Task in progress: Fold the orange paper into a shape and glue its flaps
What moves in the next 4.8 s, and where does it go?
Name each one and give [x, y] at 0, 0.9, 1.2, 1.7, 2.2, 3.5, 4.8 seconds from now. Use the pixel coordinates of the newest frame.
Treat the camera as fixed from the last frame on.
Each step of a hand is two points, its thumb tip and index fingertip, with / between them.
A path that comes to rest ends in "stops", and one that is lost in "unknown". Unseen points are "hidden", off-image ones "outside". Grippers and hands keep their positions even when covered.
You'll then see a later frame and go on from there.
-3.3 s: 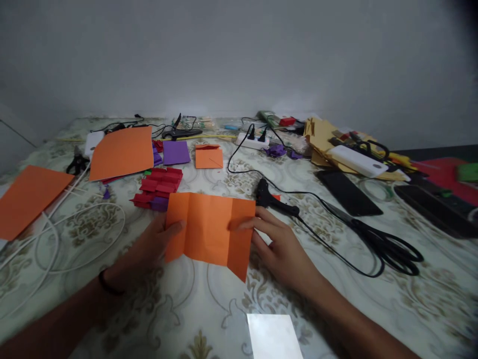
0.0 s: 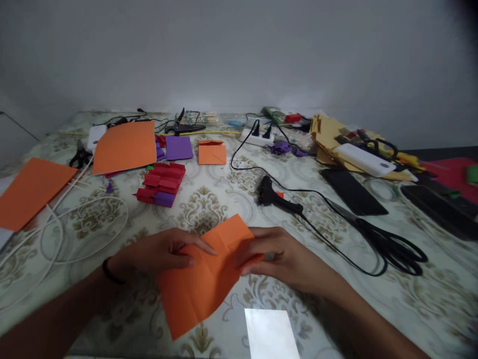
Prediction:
creased orange paper sheet: [209, 274] [227, 236] [219, 244] [214, 261] [210, 261] [218, 283] [220, 291]
left hand: [199, 263]/[213, 255] [199, 273]/[208, 272] [202, 251]/[195, 247] [217, 276]/[205, 264] [212, 253]/[201, 221] [209, 251]/[212, 232] [209, 251]/[210, 258]
right hand: [239, 275]/[238, 272] [249, 225]/[253, 231] [242, 229]/[245, 235] [229, 233]/[237, 221] [217, 246]/[221, 257] [226, 242]/[219, 235] [223, 245]/[227, 259]

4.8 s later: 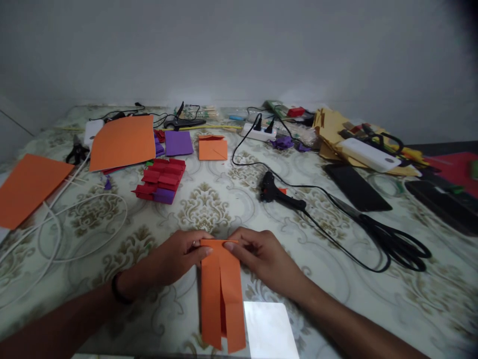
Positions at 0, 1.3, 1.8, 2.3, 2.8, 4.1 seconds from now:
creased orange paper sheet: [222, 289] [222, 286] [219, 252] [217, 257] [222, 278] [213, 273]
left hand: [211, 249]/[212, 256] [207, 263]/[198, 261] [204, 245]/[197, 252] [205, 240]/[200, 244] [206, 255]/[198, 263] [213, 261]/[208, 264]
right hand: [225, 243]/[229, 257] [220, 257]/[237, 274] [223, 248]/[231, 261] [237, 323]/[210, 274] [226, 301]/[206, 302] [218, 262]/[223, 274]

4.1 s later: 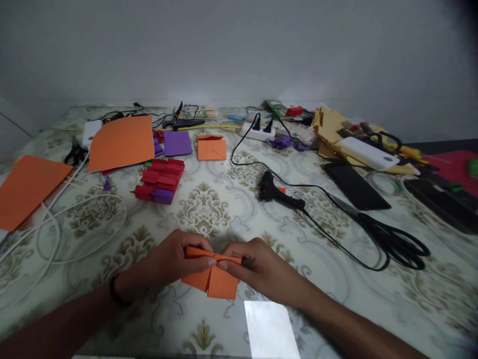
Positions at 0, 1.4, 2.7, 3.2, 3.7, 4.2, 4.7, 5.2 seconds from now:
creased orange paper sheet: [213, 273] [209, 259] [209, 257] [210, 258] [211, 261] [211, 268] [211, 278] [213, 260]
left hand: [212, 261]/[207, 264] [213, 257]/[217, 261] [212, 253]/[207, 263] [210, 253]/[191, 259] [208, 252]/[187, 257] [208, 256]/[186, 261] [209, 271]/[186, 267] [205, 254]/[188, 257]
right hand: [218, 262]/[223, 274] [218, 257]/[231, 270] [227, 238]/[232, 267] [224, 251]/[227, 260] [225, 247]/[234, 261] [224, 246]/[241, 270] [221, 254]/[238, 277] [226, 246]/[227, 254]

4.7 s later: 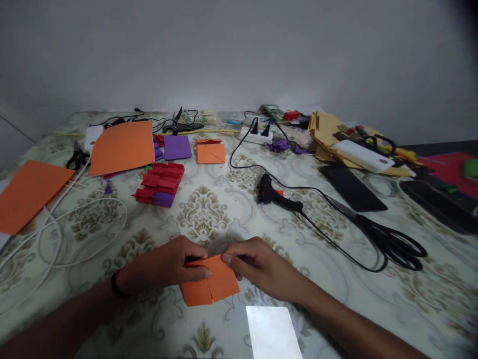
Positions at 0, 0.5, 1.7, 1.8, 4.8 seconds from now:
creased orange paper sheet: [211, 280] [213, 262] [211, 229] [213, 234] [211, 263]
left hand: [209, 274]/[186, 269] [205, 257]/[188, 260] [204, 235]/[199, 237] [204, 237]/[200, 240] unknown
right hand: [220, 256]/[237, 279] [225, 248]/[227, 256] [225, 244]/[237, 259] [222, 251]/[230, 265] [222, 246]/[232, 273]

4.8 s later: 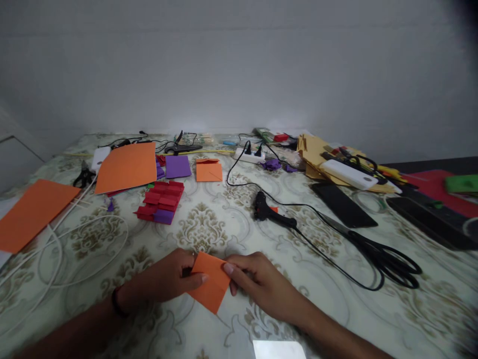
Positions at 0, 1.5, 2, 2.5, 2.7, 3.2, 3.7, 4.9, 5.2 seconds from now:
right hand: [220, 263]/[231, 292] [221, 272]/[229, 291] [219, 270]/[226, 289] [219, 269]/[227, 290] [218, 271]/[225, 291] [218, 270]/[215, 286] [219, 269]/[220, 285] [222, 265]/[225, 282] [223, 264]/[230, 283]

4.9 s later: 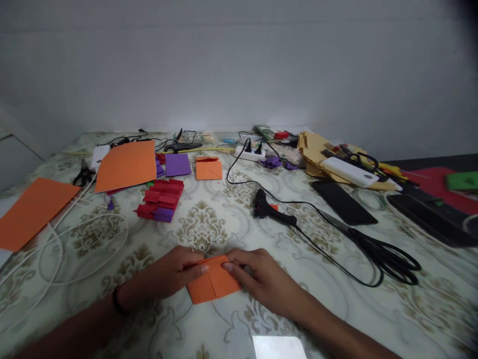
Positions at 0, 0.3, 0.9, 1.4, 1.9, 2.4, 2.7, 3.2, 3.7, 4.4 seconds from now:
creased orange paper sheet: [213, 279] [214, 280] [213, 284] [210, 298] [209, 305] [215, 297] [213, 296] [213, 299] [215, 306] [217, 301]
left hand: [206, 267]/[187, 274] [206, 267]/[187, 275] [208, 268]/[190, 278] [208, 272]/[195, 283] [206, 275]/[200, 287] [205, 275]/[199, 284] [205, 270]/[199, 282] [203, 277]/[202, 278] [201, 283]/[200, 284] [201, 281]/[200, 283]
right hand: [222, 262]/[225, 279] [223, 261]/[230, 280] [222, 264]/[216, 275] [217, 272]/[222, 289] [218, 275]/[218, 291] [222, 269]/[219, 282] [221, 268]/[223, 283] [221, 272]/[219, 283] [218, 275]/[218, 287] [222, 271]/[221, 284]

